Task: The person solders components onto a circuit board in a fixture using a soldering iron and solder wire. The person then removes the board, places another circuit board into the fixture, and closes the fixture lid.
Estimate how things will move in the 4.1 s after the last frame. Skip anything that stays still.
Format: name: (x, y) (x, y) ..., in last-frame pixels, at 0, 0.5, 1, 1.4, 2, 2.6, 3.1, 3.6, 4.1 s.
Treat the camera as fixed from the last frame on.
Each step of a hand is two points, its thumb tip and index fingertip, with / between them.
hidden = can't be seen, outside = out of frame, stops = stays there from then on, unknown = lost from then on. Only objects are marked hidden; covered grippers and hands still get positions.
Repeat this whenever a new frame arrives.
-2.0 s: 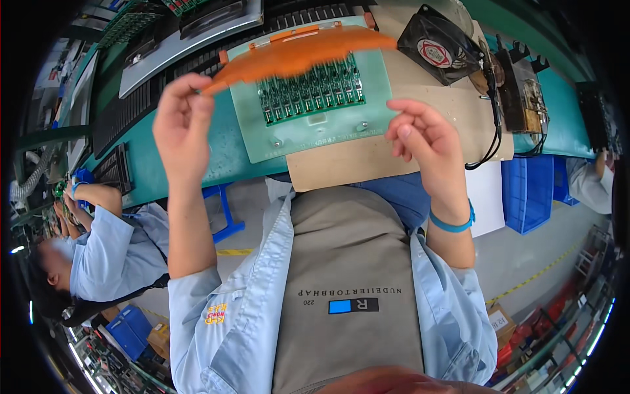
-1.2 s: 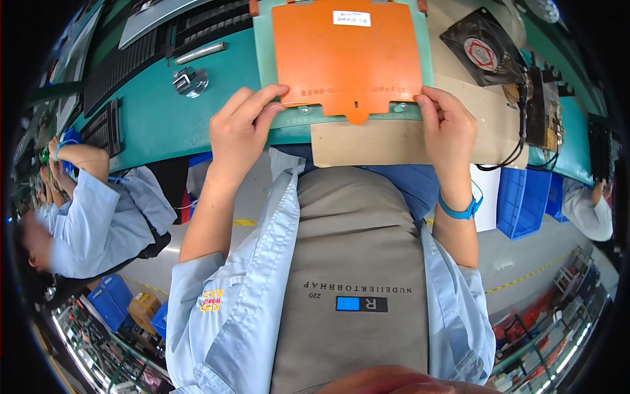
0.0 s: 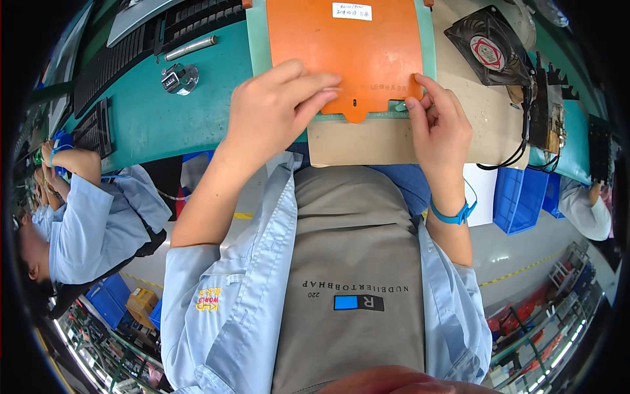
orange hinged fixture lid: (346, 51) (348, 53) (348, 51) (351, 49) outside outside outside stops
thin solder wire: (337, 90) (351, 87) (351, 84) (304, 70) (302, 55) (300, 41) (332, 36) (334, 35) (347, 48)
left hand: (328, 95)/(330, 83) (336, 92)/(339, 81) (338, 88)/(340, 77) (294, 66)/(298, 51) (256, 47)/(264, 24) (292, 45)/(292, 40) (319, 41)/(319, 37) (314, 43)/(313, 39) (327, 49)/(331, 44)
right hand: (417, 103)/(419, 81) (418, 98)/(421, 74) (419, 95)/(420, 70) (424, 96)/(427, 72) (493, 51)/(493, 15) (482, 46)/(490, 8) (478, 47)/(489, 10) (477, 48)/(488, 10) (472, 44)/(484, 5)

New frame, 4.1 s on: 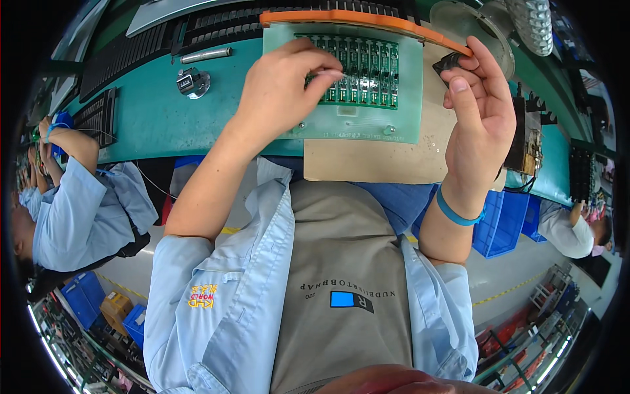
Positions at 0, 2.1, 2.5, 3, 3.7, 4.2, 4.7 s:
orange hinged fixture lid: (366, 21) hidden (361, 33) (358, 44) (346, 78) (344, 78) (347, 69)
thin solder wire: (346, 76) hidden hidden hidden (298, 111) (298, 104) hidden
left hand: (329, 75)/(332, 71) (367, 90)/(387, 76) (365, 88)/(389, 73) (375, 145)/(402, 129) (291, 109)/(296, 85) (294, 110)/(297, 88) (341, 125)/(358, 103)

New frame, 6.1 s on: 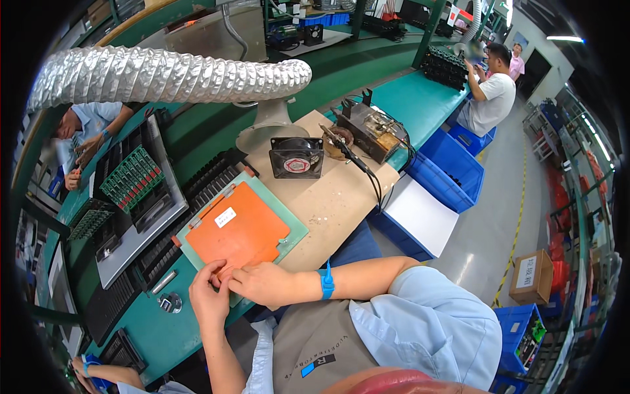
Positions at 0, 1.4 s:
left hand: (226, 285)/(222, 267) (224, 276)/(198, 265)
right hand: (240, 288)/(234, 280) (276, 215)/(275, 190)

